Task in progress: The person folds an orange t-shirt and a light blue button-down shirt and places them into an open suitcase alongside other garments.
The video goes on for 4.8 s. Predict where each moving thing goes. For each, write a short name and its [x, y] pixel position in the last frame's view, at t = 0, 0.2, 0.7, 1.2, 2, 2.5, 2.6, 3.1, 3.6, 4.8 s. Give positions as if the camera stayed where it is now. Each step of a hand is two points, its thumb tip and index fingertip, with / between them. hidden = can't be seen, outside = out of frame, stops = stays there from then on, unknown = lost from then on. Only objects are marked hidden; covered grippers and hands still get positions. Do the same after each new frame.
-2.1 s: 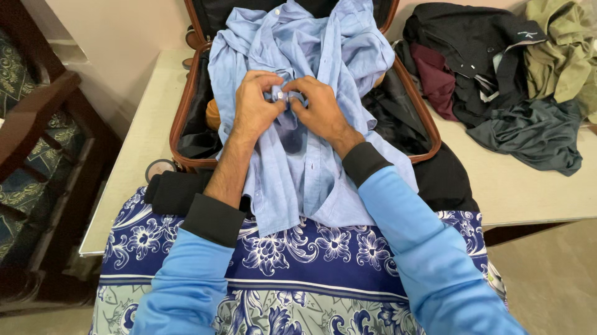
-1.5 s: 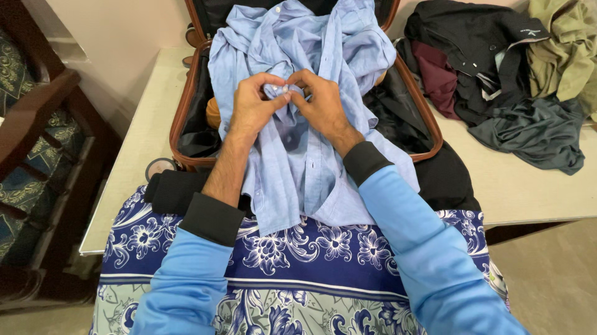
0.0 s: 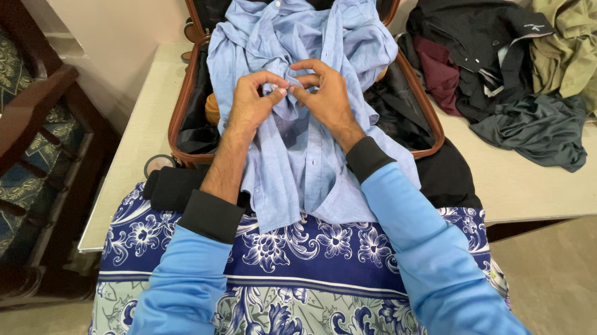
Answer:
right hand: [291, 90]/[293, 70] [293, 86]/[295, 65] [295, 84]/[299, 64] [293, 94]/[291, 67] [292, 92]/[298, 58] [289, 90]/[300, 69] [290, 92]/[300, 70] [288, 97]/[291, 80] [287, 92]/[291, 80] [299, 89]/[300, 83]

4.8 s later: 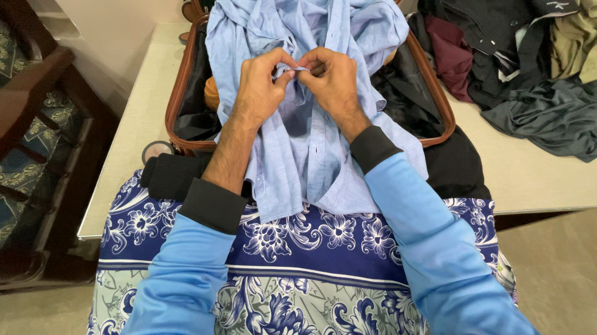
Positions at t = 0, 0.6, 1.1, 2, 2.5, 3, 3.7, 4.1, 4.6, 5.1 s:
light blue button-down shirt: [311, 98] [311, 97] [310, 97] [305, 94] [311, 97] [298, 93] [293, 98] [296, 97] [297, 99] [302, 96]
left hand: [295, 73]/[293, 64] [292, 63]/[295, 62] [287, 68]/[285, 54] [245, 66]/[248, 64] [320, 111]/[316, 105] [263, 39]/[289, 49] [224, 43]/[250, 31] [247, 45]/[234, 22] [298, 68]/[290, 40] [286, 56]/[277, 50]
right hand: [301, 71]/[302, 64] [304, 66]/[306, 58] [295, 67]/[297, 58] [387, 46]/[409, 22] outside outside [274, 115]/[250, 71] [299, 42]/[306, 36] [319, 53]/[315, 41] [322, 63]/[324, 44]

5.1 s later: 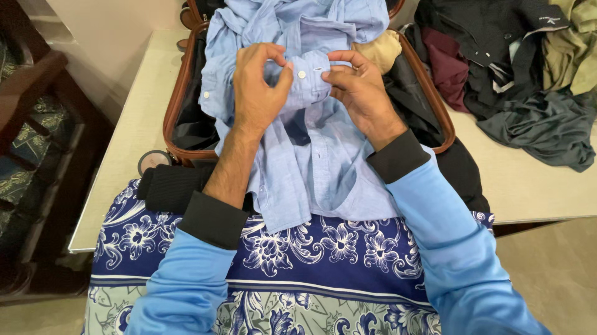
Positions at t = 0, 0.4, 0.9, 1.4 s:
left hand: [291, 67]/[282, 62] [303, 80]/[293, 64] [303, 78]/[300, 68] [303, 84]/[301, 71]
right hand: [326, 75]/[328, 56] [325, 78]/[329, 57] [310, 86]/[316, 62] [312, 89]/[319, 59]

